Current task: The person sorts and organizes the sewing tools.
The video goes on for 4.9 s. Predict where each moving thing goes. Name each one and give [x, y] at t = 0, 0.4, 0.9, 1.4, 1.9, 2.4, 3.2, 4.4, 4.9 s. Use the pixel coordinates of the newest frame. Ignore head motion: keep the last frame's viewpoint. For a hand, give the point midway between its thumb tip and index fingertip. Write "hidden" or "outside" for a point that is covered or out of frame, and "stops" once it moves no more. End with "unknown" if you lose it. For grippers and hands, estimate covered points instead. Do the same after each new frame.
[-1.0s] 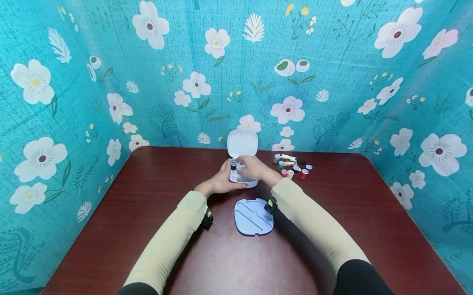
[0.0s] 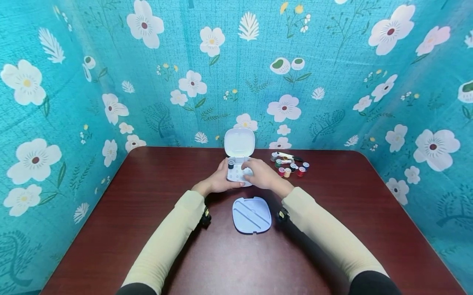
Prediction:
right hand: [246, 173] [249, 174] [255, 175] [258, 176] [264, 178] [273, 181] [282, 180] [287, 174] [283, 175]

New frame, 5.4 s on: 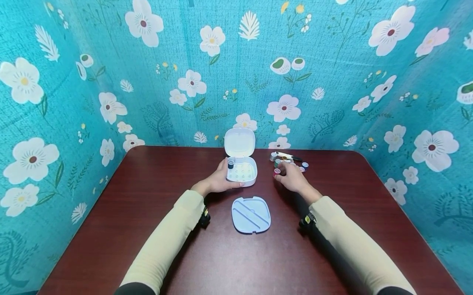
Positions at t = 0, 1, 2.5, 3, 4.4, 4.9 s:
pink thread spool: [276, 173] [265, 175] [250, 169] [244, 169] [239, 162] [238, 164]
right hand: [280, 171] [269, 171] [253, 166] [248, 166] [244, 161] [242, 162]

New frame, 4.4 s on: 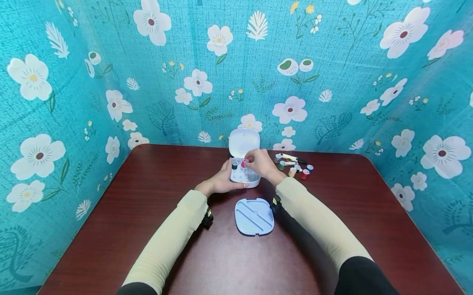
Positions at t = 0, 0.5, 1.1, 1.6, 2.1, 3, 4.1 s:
right hand: [249, 162] [247, 163] [245, 163] [244, 164] [245, 165] [247, 165] [256, 168]

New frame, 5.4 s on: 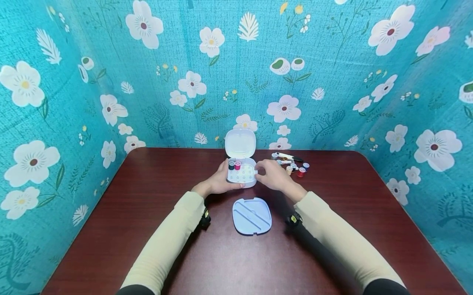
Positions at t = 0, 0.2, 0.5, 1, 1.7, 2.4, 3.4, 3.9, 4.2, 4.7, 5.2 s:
right hand: [259, 172] [260, 175] [263, 177] [272, 179] [289, 178] [296, 171] [291, 170] [290, 170] [290, 169] [289, 171] [286, 172]

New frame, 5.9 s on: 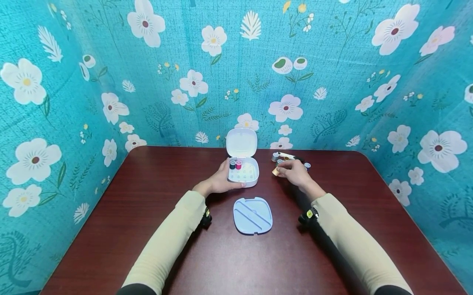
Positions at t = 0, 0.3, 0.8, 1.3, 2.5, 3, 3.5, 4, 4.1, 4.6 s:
beige thread spool: [276, 171] [273, 169] [268, 167] [264, 167] [258, 166] [254, 165] [251, 164] [249, 164] stops
right hand: [281, 168] [279, 165] [274, 163] [270, 163] [263, 162] [259, 162] [256, 161] [252, 159] [252, 159] [249, 160]

